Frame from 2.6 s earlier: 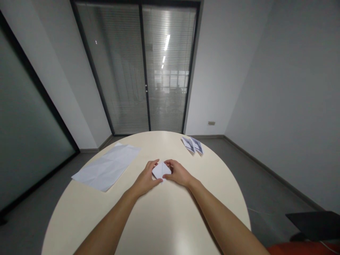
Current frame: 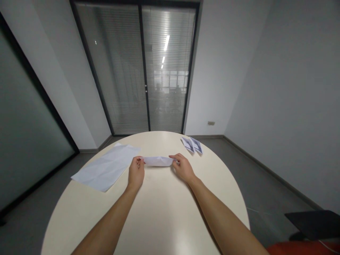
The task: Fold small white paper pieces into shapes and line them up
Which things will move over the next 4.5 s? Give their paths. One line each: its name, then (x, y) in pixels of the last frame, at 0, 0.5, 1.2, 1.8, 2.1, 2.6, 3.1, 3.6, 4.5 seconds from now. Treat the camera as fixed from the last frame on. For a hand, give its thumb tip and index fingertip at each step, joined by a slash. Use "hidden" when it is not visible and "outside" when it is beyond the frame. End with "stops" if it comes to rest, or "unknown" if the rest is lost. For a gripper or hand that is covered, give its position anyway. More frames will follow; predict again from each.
small white paper boat: (158, 161) (160, 163) (160, 167) (163, 170) (162, 170) (162, 169) (162, 169) (161, 169) (161, 166)
left hand: (143, 158)/(143, 158) (148, 159)/(148, 159) (151, 161)/(151, 159) (160, 172)/(164, 170) (158, 173)/(162, 169) (160, 178)/(162, 167) (161, 177)/(160, 166) (155, 173)/(159, 168) (153, 168)/(156, 166)
right hand: (174, 162)/(168, 157) (166, 170)/(166, 155) (167, 167)/(165, 164) (165, 172)/(162, 170) (166, 172)/(160, 166) (163, 174)/(162, 164) (167, 173)/(164, 162) (167, 172)/(165, 169) (170, 166)/(168, 167)

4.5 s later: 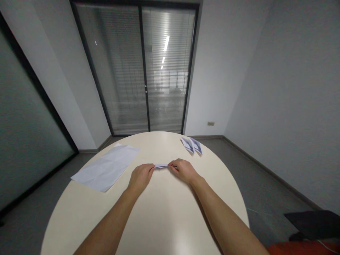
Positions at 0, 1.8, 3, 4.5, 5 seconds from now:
small white paper boat: (161, 166) (181, 144) stops
creased white paper sheet: (107, 167) (107, 167) (134, 166) (165, 198) (168, 200)
left hand: (153, 169)/(156, 166) (153, 169)/(151, 160) (159, 172)/(157, 167) (161, 176)/(161, 169) (154, 171)/(152, 164)
right hand: (171, 167)/(168, 167) (182, 156)/(180, 149) (167, 162)/(166, 160) unknown

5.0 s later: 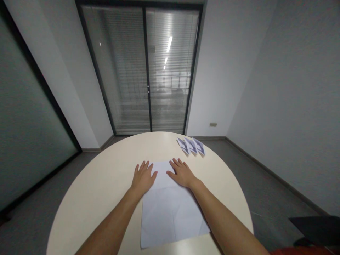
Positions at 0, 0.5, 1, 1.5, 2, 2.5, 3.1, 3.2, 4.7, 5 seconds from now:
creased white paper sheet: (169, 199) (163, 185) (165, 172) (163, 164) (160, 161) stops
left hand: (156, 172)/(154, 165) (159, 173)/(157, 165) (162, 175)/(160, 167) (164, 179)/(167, 169) (162, 177)/(161, 167) (161, 176)/(162, 169) (161, 174)/(161, 172) (160, 174)/(161, 172) (149, 162)/(146, 164) (149, 163)/(146, 161)
right hand: (167, 172)/(170, 162) (165, 177)/(164, 165) (168, 171)/(168, 162) (166, 173)/(167, 163) (165, 177)/(162, 168) (165, 179)/(164, 167) (166, 177)/(164, 169) (167, 175)/(165, 169) (175, 163)/(174, 157) (177, 160)/(178, 154)

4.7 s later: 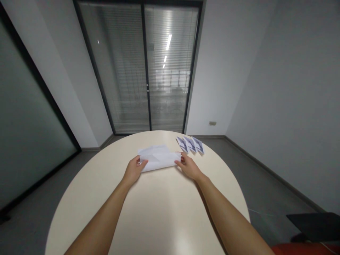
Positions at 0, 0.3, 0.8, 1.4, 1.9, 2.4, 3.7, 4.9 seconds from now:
creased white paper sheet: (159, 159) (161, 158) (160, 157) (160, 157) (160, 155) (159, 155) (162, 169) (161, 172)
left hand: (149, 160)/(146, 162) (149, 162)/(146, 159) (148, 158)/(143, 157) (147, 159)/(142, 157) (145, 159)/(142, 158) (144, 160)/(141, 158) (156, 176)/(155, 165) (156, 172)/(156, 164)
right hand: (176, 161)/(175, 155) (178, 158)/(178, 152) (177, 159)/(179, 152) (177, 161)/(177, 154) (178, 160)/(177, 153) (178, 160)/(177, 154) (181, 163)/(178, 157) (168, 174)/(164, 165)

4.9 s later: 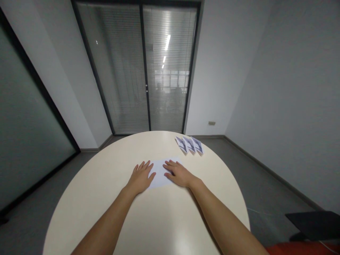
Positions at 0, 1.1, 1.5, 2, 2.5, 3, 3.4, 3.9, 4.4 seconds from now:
creased white paper sheet: (159, 174) (157, 167) (158, 165) stops
left hand: (154, 173)/(154, 165) (152, 171)/(151, 165) (157, 176)/(157, 168) (153, 172)/(152, 164) (153, 172)/(152, 164) (158, 176)/(160, 174) (156, 174)/(159, 174) (158, 175)/(161, 175) (157, 176)/(161, 167)
right hand: (166, 175)/(162, 166) (165, 180)/(162, 168) (165, 179)/(163, 169) (164, 183)/(158, 174) (166, 181)/(161, 173) (167, 174)/(165, 176) (167, 169)/(168, 172) (170, 164)/(169, 166) (171, 165)/(168, 160)

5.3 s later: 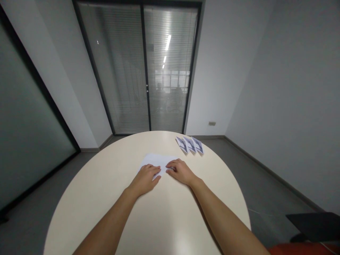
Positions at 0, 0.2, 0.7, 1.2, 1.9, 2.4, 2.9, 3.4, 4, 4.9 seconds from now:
left hand: (160, 177)/(163, 171) (162, 180)/(165, 176) (160, 180)/(167, 175) (161, 180)/(165, 171) (158, 175)/(161, 168) (163, 194)/(163, 169) (157, 182)/(162, 175) (156, 171)/(155, 176) (155, 167)/(155, 168) (152, 169)/(154, 168)
right hand: (167, 171)/(165, 168) (170, 169)/(167, 166) (167, 180)/(166, 163) (170, 171)/(167, 164) (165, 178)/(163, 174) (172, 170)/(168, 169) (171, 172)/(167, 172) (170, 172)/(167, 172) (167, 176)/(165, 174) (164, 182)/(159, 173)

